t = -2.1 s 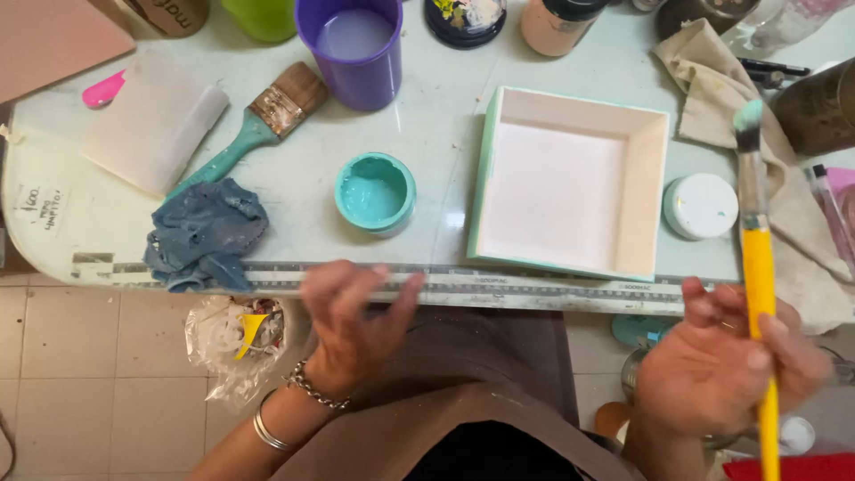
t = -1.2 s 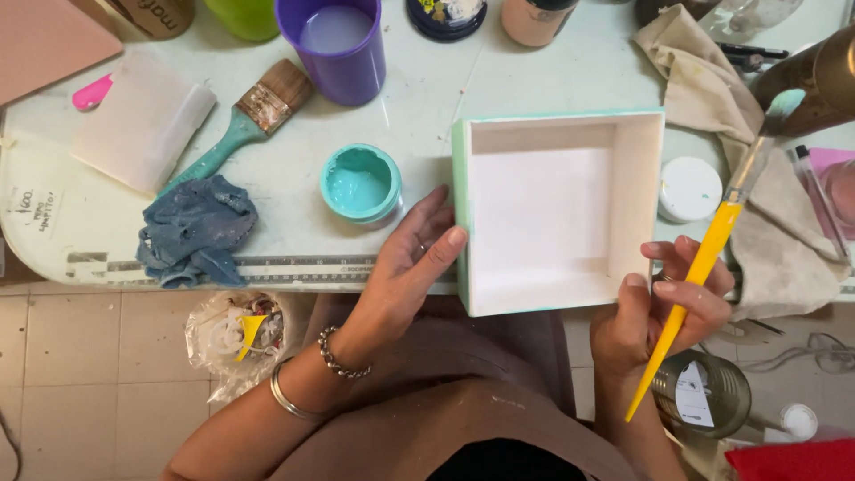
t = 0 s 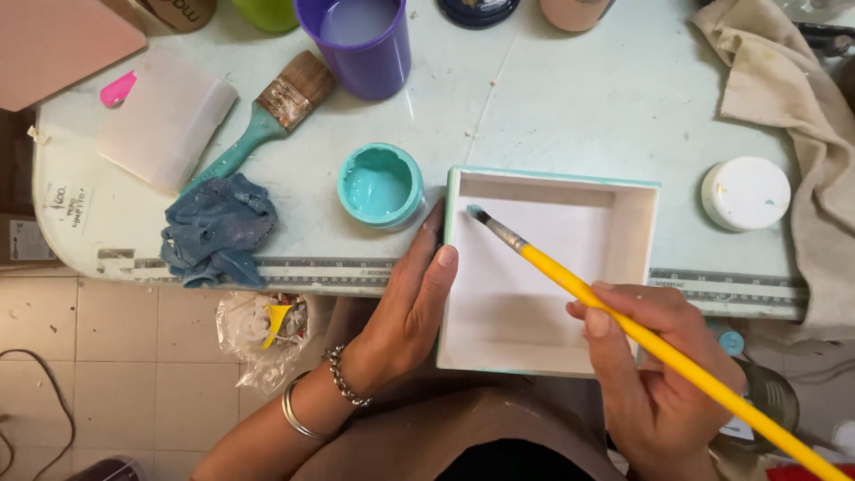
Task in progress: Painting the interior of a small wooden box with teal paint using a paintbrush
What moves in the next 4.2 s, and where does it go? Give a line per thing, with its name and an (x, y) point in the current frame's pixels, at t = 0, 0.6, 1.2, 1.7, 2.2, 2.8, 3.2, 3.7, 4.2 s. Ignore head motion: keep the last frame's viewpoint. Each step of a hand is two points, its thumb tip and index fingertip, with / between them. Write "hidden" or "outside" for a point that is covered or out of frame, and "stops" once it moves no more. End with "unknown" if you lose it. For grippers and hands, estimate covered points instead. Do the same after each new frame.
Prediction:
small white and teal wooden box: (548, 270) (547, 267) (553, 269) (552, 268) (569, 270) stops
yellow-handled paintbrush: (598, 309) (579, 295) (580, 296) (584, 309) (587, 307) (666, 292) (570, 301) (591, 296) (589, 293)
left hand: (446, 250)/(450, 192) (446, 248)/(452, 185) (450, 248)/(455, 186) (450, 243)/(459, 184) (467, 263)/(476, 223) stops
right hand: (602, 314)/(606, 300) (583, 305)/(576, 284) (581, 312)/(579, 286) (590, 321)/(586, 297) (589, 323)/(587, 320) (671, 289)/(672, 348) (572, 315)/(570, 290) (589, 292)/(584, 279) (586, 303)/(590, 290)

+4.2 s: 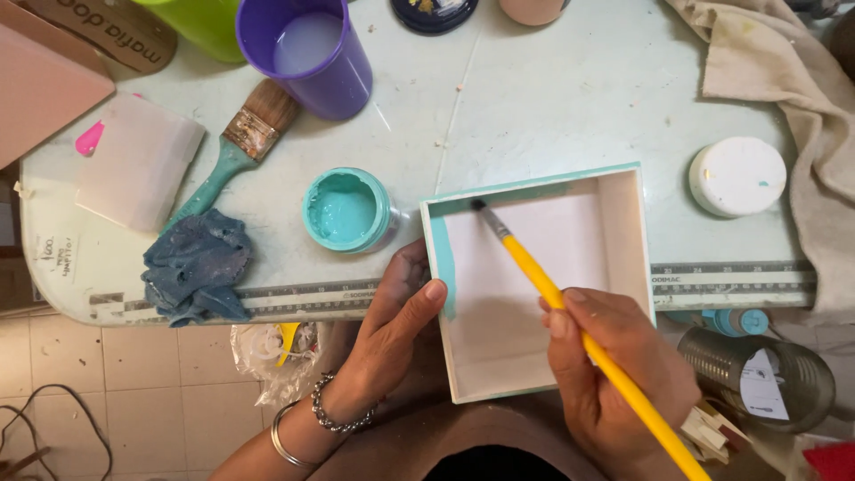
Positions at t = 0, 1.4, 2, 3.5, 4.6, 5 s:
yellow-handled paintbrush: (564, 310) (615, 310) (613, 313) (629, 305) (695, 302) (719, 242)
left hand: (436, 285)/(446, 236) (463, 313)/(463, 271) (463, 314)/(464, 275) (462, 313)/(455, 275) (458, 316)/(453, 275) (458, 320)/(454, 269)
right hand: (561, 321)/(565, 306) (614, 320)/(619, 311) (610, 322)/(617, 314) (633, 303)/(624, 329) (661, 267)/(670, 272) (708, 229)/(709, 227)

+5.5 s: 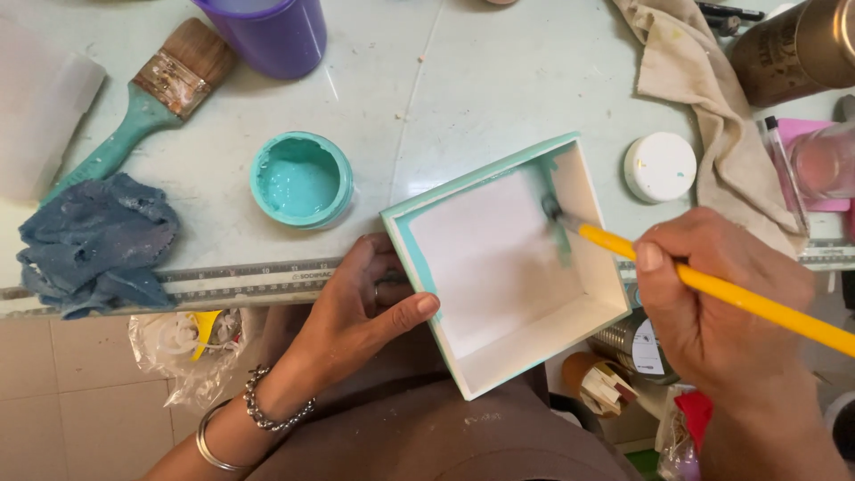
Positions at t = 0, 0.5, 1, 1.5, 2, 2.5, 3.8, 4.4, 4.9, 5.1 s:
small white and teal wooden box: (510, 262) (493, 288) (473, 282) (479, 278) (478, 279) (493, 268) (500, 246) (498, 248) (501, 243) (508, 239)
yellow-handled paintbrush: (675, 270) (616, 182) (425, 181) (412, 184) (423, 173) (803, 315) (645, 369) (633, 363) (648, 357) (644, 339)
left hand: (431, 300)/(421, 250) (420, 312)/(417, 250) (413, 307)/(401, 269) (417, 305)/(396, 278) (414, 304)/(406, 257) (426, 300)/(414, 221) (425, 286)/(420, 206) (425, 286)/(418, 208) (420, 282)/(419, 202) (418, 272)/(424, 194)
right hand: (653, 249)/(656, 254) (665, 226)/(637, 181) (368, 191)/(381, 172) (351, 190)/(365, 187) (381, 178)/(385, 175) outside (636, 353)/(632, 344) (628, 359)/(624, 351) (627, 336)/(652, 376) (681, 347)/(654, 332)

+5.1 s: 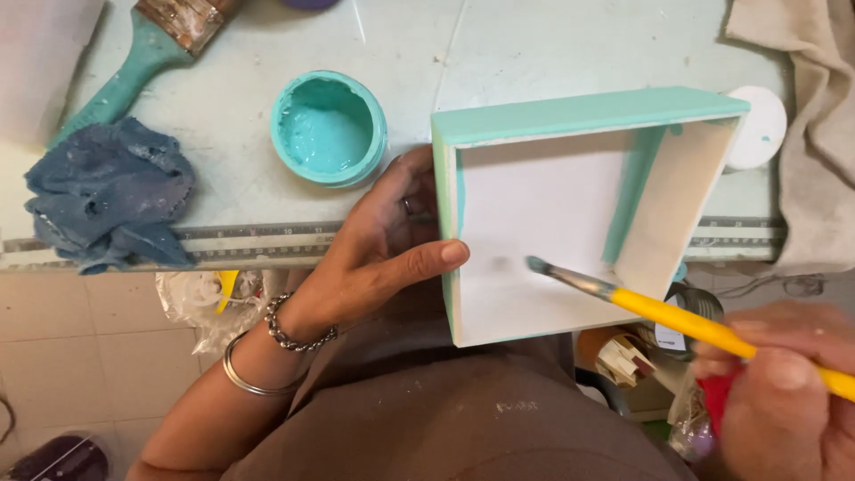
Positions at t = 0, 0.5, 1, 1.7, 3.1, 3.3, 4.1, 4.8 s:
small white and teal wooden box: (574, 214) (576, 210) (579, 210) (577, 208) (541, 212) stops
yellow-handled paintbrush: (715, 334) (624, 360) (645, 294) (640, 310) (600, 251) (509, 238) (485, 228) (765, 304)
open jar of teal paint: (329, 130) (329, 130) (329, 130) (329, 130) (321, 141) (322, 166) (333, 160) (298, 115)
left hand: (459, 248)/(465, 154) (463, 243)/(467, 148) (462, 242)/(467, 147) (459, 241)/(467, 144) (369, 191)/(229, 90) (358, 200)/(236, 115) (358, 205)/(256, 107) (343, 167)/(197, 90)
right hand: (766, 349)/(726, 327) (598, 343)/(588, 336) (631, 286)/(613, 281) (604, 295)/(602, 290) (658, 281)/(624, 233) (500, 241)/(504, 223) (440, 221)/(436, 202) (807, 329)/(803, 306)

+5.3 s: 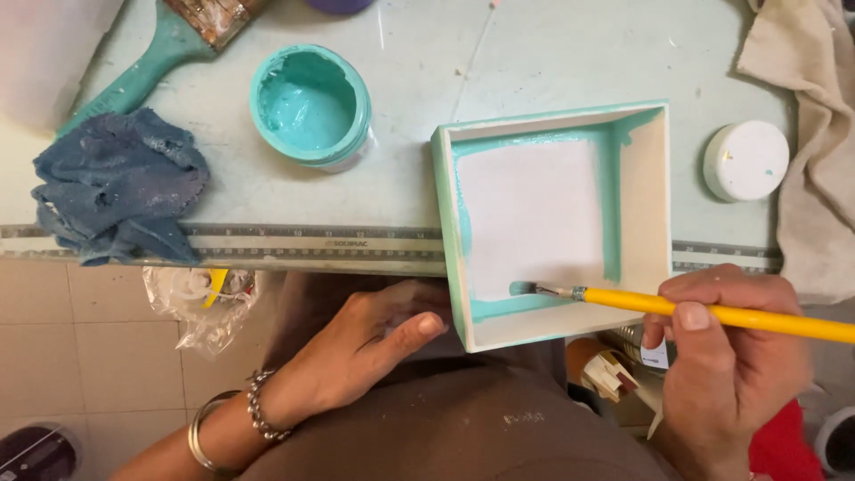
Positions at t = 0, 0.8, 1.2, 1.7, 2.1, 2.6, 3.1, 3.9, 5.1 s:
small white and teal wooden box: (554, 224) (546, 281) (536, 252) (544, 255) (551, 251) (551, 249) (544, 250) (535, 251) (542, 249)
yellow-handled paintbrush: (695, 313) (650, 347) (694, 341) (635, 329) (539, 341) (538, 337) (616, 290) (639, 295) (586, 316)
left hand: (437, 318)/(434, 326) (436, 344)/(439, 314) (419, 251)/(443, 222) (428, 223)/(463, 196) (427, 204)/(463, 193) (426, 204)/(463, 191) (427, 205)/(461, 191) (423, 222)/(456, 195) (420, 224)/(453, 192)
right hand: (698, 304)/(696, 305) (693, 369)/(658, 338) (720, 373)/(697, 340) (629, 357)/(642, 322) (546, 373)/(547, 321) (549, 365)/(547, 316) (617, 312)/(626, 290) (635, 320)/(648, 297) (593, 347)/(595, 324)

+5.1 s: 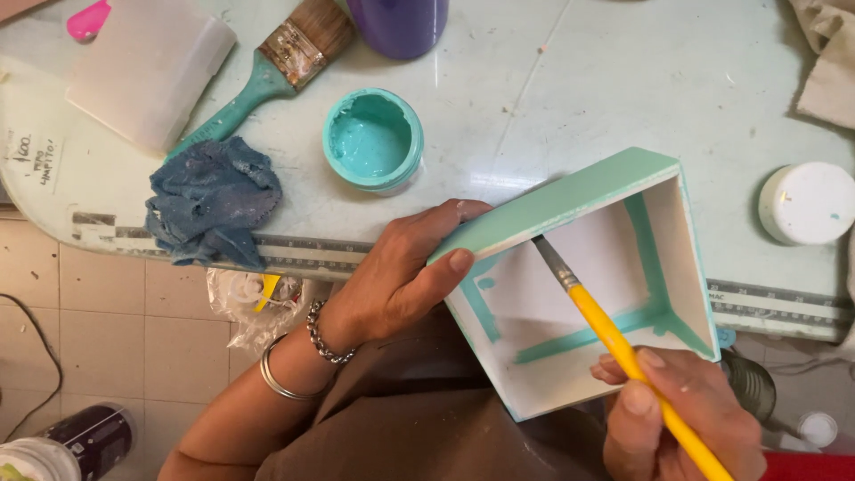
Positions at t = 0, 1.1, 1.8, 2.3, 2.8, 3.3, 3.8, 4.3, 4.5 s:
yellow-handled paintbrush: (624, 354) (674, 351) (632, 353) (671, 329) (693, 353) (685, 350) (681, 367) (681, 347) (629, 335)
open jar of teal paint: (373, 140) (373, 140) (373, 140) (373, 140) (373, 140) (373, 140) (373, 140) (375, 148) (377, 164)
left hand: (465, 253)/(497, 224) (468, 247)/(496, 225) (469, 245)/(496, 221) (471, 243)/(500, 222) (466, 240)/(495, 222) (466, 241)/(495, 222) (449, 253)/(462, 209) (420, 193)/(299, 110) (398, 205)/(323, 117)
right hand: (630, 386)/(633, 363) (669, 373)/(685, 361) (639, 378)/(654, 349) (661, 358)/(686, 336) (695, 379)/(707, 360) (684, 376)/(693, 359) (728, 399)/(703, 371) (700, 361)/(651, 379) (658, 377)/(646, 358)

